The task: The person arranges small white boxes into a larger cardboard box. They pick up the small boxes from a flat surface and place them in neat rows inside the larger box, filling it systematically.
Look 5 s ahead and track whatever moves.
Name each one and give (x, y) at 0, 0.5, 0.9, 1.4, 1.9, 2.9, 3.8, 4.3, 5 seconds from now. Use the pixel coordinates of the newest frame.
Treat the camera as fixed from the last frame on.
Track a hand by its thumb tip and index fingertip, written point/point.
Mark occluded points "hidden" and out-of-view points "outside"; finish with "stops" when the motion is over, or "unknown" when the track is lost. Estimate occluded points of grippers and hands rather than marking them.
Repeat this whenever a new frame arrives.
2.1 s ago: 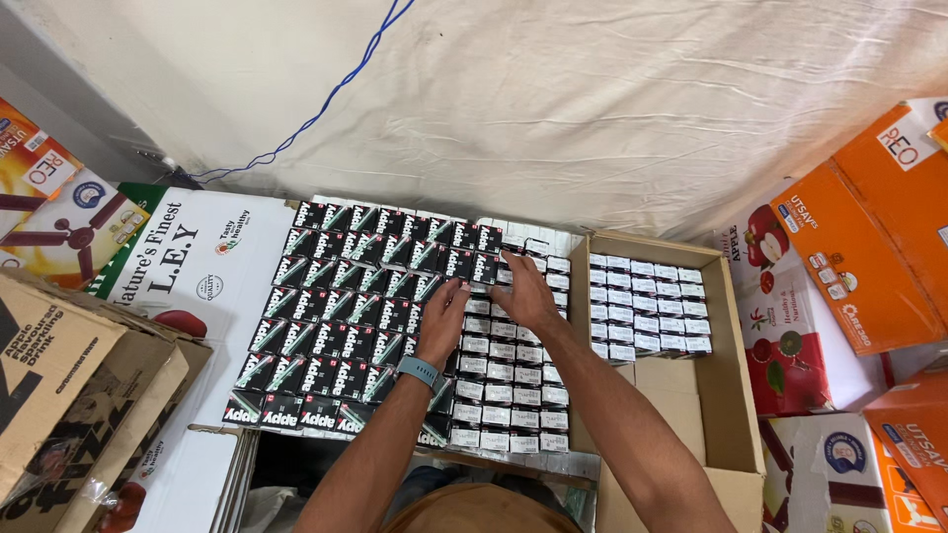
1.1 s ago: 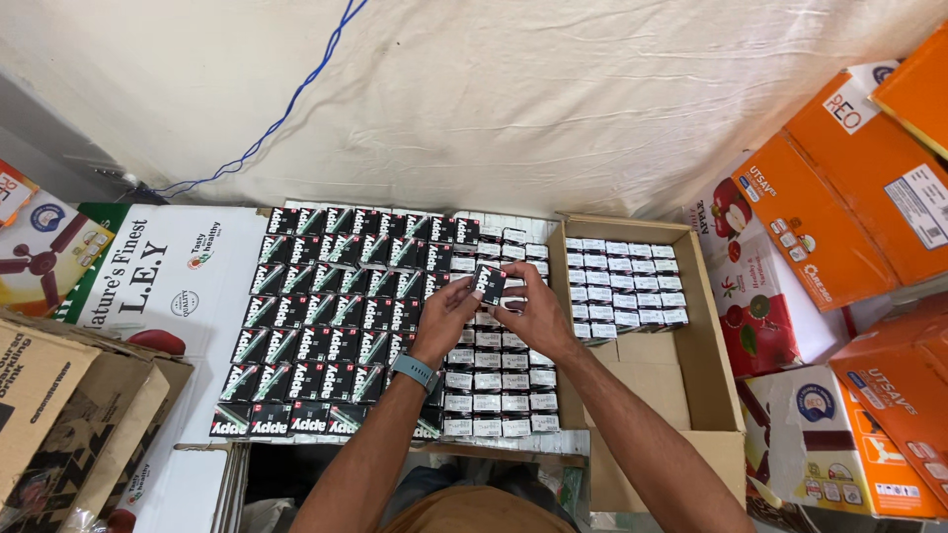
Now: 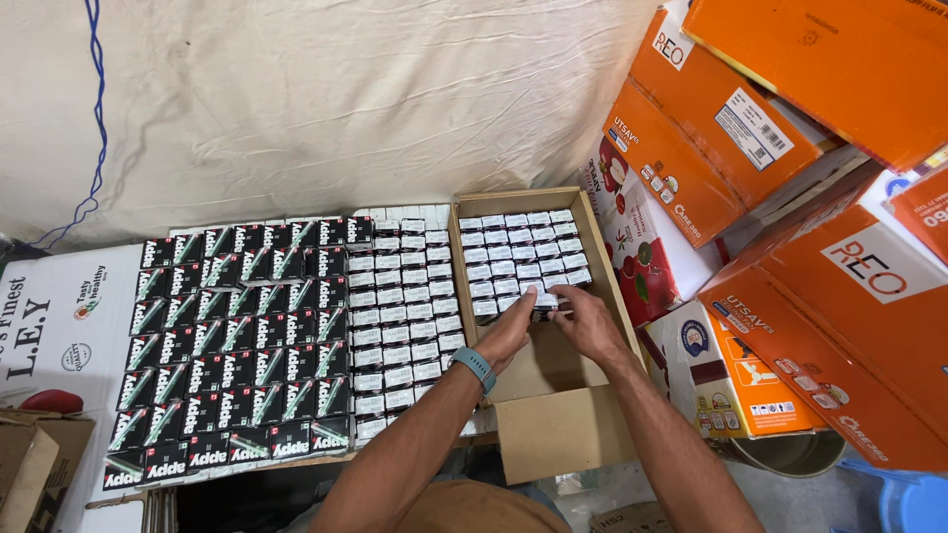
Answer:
small black and white Appy carton: (358, 230) (358, 230) (358, 230) (358, 230) (358, 230) (358, 230) (355, 229) (407, 250) (538, 298)
left hand: (539, 280)/(529, 292) (525, 273)/(520, 292) (515, 281)/(512, 299) (507, 284)/(516, 299) (471, 295)/(482, 292) (330, 256)/(345, 254) (328, 246)/(335, 240) (386, 257)/(389, 253) (521, 283)/(522, 289)
right hand: (551, 315)/(550, 287) (540, 316)/(537, 292) (540, 317)/(538, 298) (542, 325)/(540, 297) (504, 306)/(505, 287) (370, 256)/(368, 233) (356, 247)/(361, 212) (406, 274)/(413, 234) (543, 322)/(551, 278)

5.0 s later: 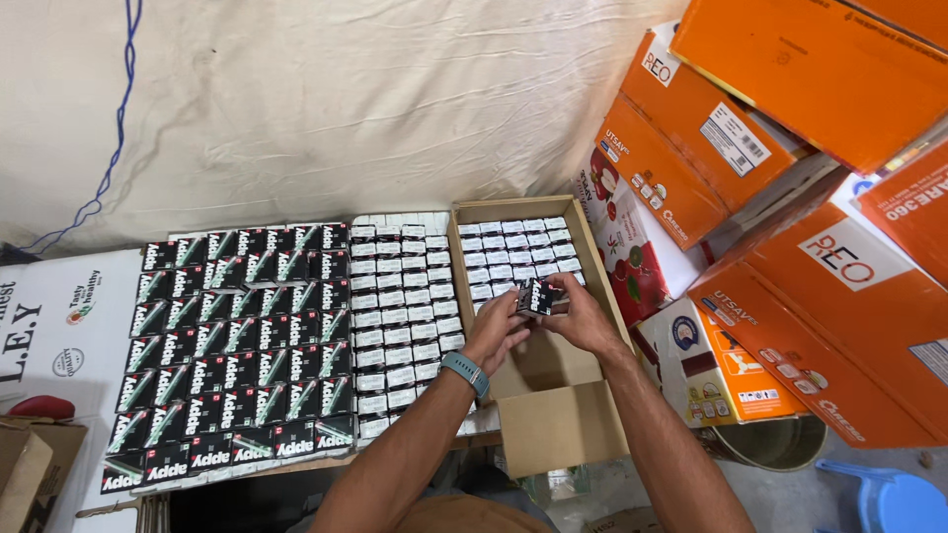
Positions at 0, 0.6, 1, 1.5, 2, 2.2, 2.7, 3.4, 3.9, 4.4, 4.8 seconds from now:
small black and white Appy carton: (538, 298) (572, 306) (558, 298) stops
small black and white Appy carton: (460, 405) (460, 405) (460, 405) (460, 405) (460, 405) (460, 405) (460, 405) (460, 408) (461, 377) (533, 305) (578, 296)
left hand: (522, 284)/(521, 290) (547, 285)/(553, 304) (539, 287)/(543, 304) (530, 277)/(546, 296) (542, 285)/(544, 292) (524, 278)/(525, 276) (430, 332)/(436, 320) (451, 421)/(447, 396) (460, 396)/(449, 370) (532, 318)/(522, 293) (575, 307)/(573, 288)
right hand: (541, 322)/(547, 280) (562, 316)/(573, 295) (551, 310)/(560, 288) (557, 303)/(564, 269) (554, 301)/(563, 279) (552, 296)/(559, 277) (463, 339)/(460, 327) (464, 415)/(458, 392) (461, 399)/(465, 375) (552, 325)/(556, 310) (587, 316)/(594, 303)

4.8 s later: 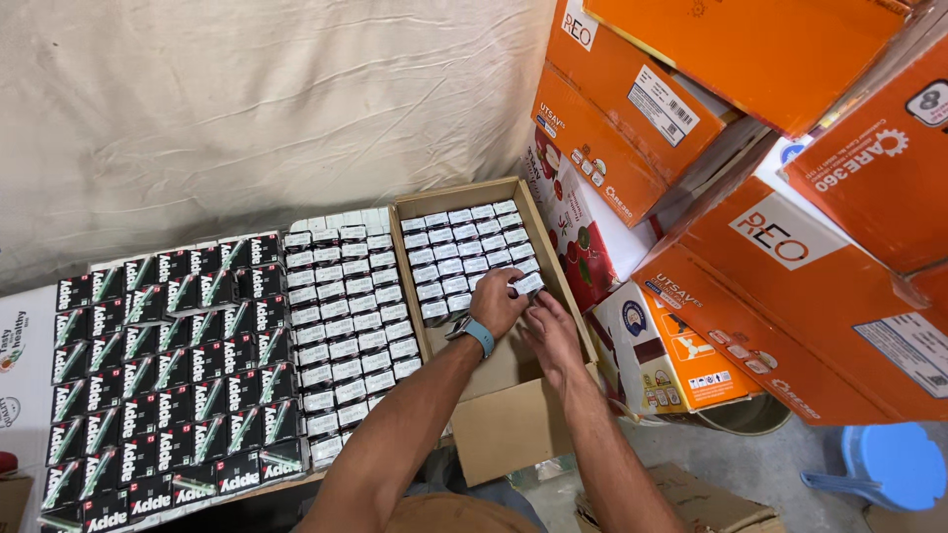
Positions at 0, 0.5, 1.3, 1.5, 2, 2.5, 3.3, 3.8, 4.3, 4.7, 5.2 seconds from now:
small black and white Appy carton: (411, 389) (411, 389) (411, 389) (411, 389) (411, 389) (407, 391) (388, 354) (445, 311) (434, 323) stops
left hand: (523, 297)/(521, 277) (528, 290)/(526, 271) (511, 308)/(515, 281) (469, 303)/(474, 278) (392, 380)/(395, 373) (402, 403)/(395, 384) (385, 371)/(372, 351) (441, 324)/(435, 307) (433, 335)/(432, 315) (431, 335)/(432, 302) (433, 336)/(431, 304)
right hand: (530, 309)/(541, 292) (529, 288)/(533, 279) (529, 294)/(540, 290) (512, 306)/(529, 287) (417, 381)/(412, 369) (414, 399)/(409, 387) (411, 376)/(404, 346) (457, 315)/(462, 302) (434, 325)/(446, 318) (438, 324)/(448, 320) (436, 327)/(442, 335)

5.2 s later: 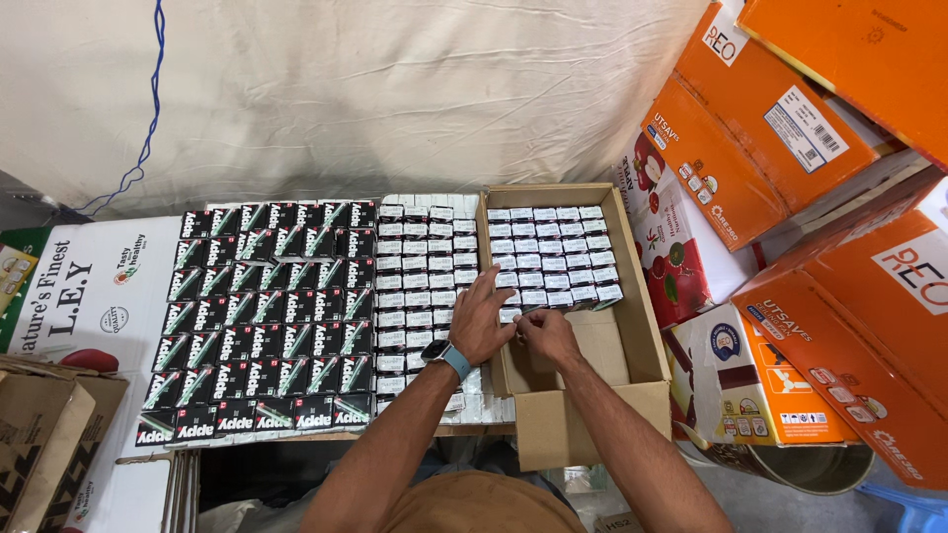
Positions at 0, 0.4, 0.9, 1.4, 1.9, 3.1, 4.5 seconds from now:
small black and white Appy carton: hidden hidden (473, 346) (468, 348) (470, 351) (538, 314) (532, 311)
left hand: (513, 325)/(515, 294) (504, 317)/(499, 288) (463, 356)/(459, 340) (465, 359)/(461, 341) (465, 362)/(458, 344) (505, 348)/(486, 303) (455, 331)/(451, 299)
right hand: (514, 318)/(515, 326) (524, 314)/(525, 313) (478, 348)/(473, 332) (477, 350)/(473, 338) (472, 364)/(473, 342) (548, 329)/(542, 303) (512, 305)/(517, 299)

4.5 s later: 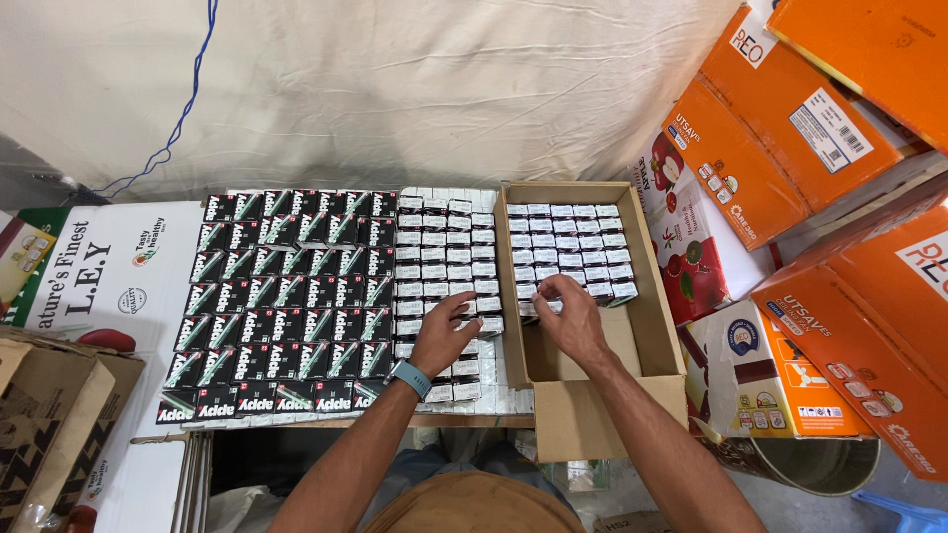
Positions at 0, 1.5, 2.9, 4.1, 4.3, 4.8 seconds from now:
small black and white Appy carton: (490, 324) (551, 290) (580, 303) stops
left hand: (480, 323)/(475, 292) (514, 314)/(510, 287) (531, 340)/(518, 286) (532, 341)/(518, 286) (534, 341)/(518, 287) (482, 307)/(480, 279)
right hand: (536, 300)/(541, 294) (548, 306)/(554, 277) (578, 316)/(596, 273) (577, 324)/(607, 278) (579, 321)/(601, 278) (523, 291)/(519, 269)

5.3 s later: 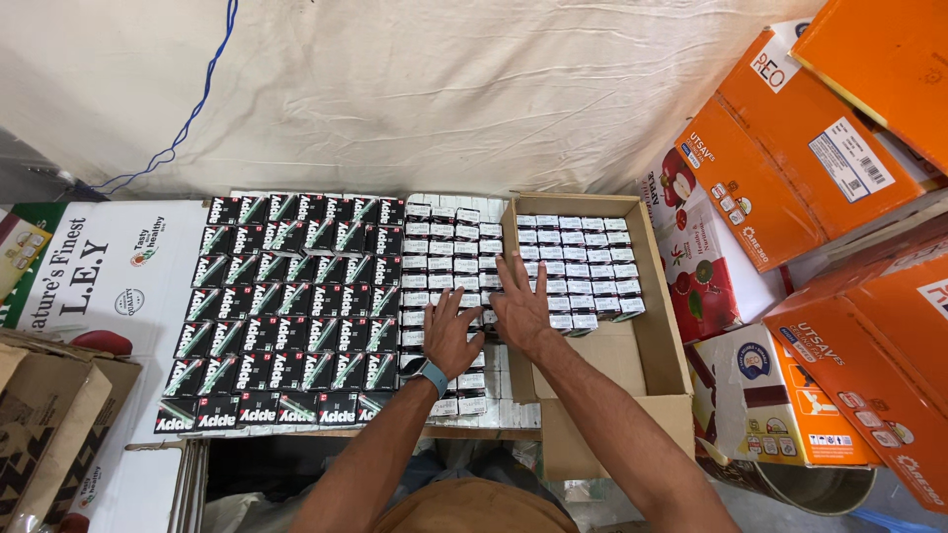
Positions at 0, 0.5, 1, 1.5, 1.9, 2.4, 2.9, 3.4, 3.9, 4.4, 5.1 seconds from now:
small black and white Appy carton: (490, 317) (492, 316) (556, 267) (625, 304) (610, 322) (609, 319) (608, 319) (607, 319) (607, 319) hidden hidden
small black and white Appy carton: (489, 298) (489, 298) (489, 298) (489, 298) (489, 298) (489, 298) (489, 298) (489, 298) (489, 298) (510, 284) (628, 310)
left hand: (481, 333)/(481, 310) (481, 337)/(481, 307) (537, 308)/(532, 275) (605, 330)/(596, 315) (590, 313)/(580, 304) (580, 311)/(570, 301) (529, 298)/(536, 282) (478, 313)/(480, 287) (474, 323)/(477, 297) (496, 295)/(501, 265) (606, 336)/(607, 304)
right hand: (500, 319)/(498, 303) (495, 330)/(498, 308) (570, 268)/(576, 241) (633, 314)/(627, 286) (619, 328)/(608, 312) (611, 327)/(614, 322) (591, 305)/(596, 296) (498, 306)/(494, 284) (496, 299)/(493, 284) (511, 294)/(520, 273) (623, 315)/(642, 289)

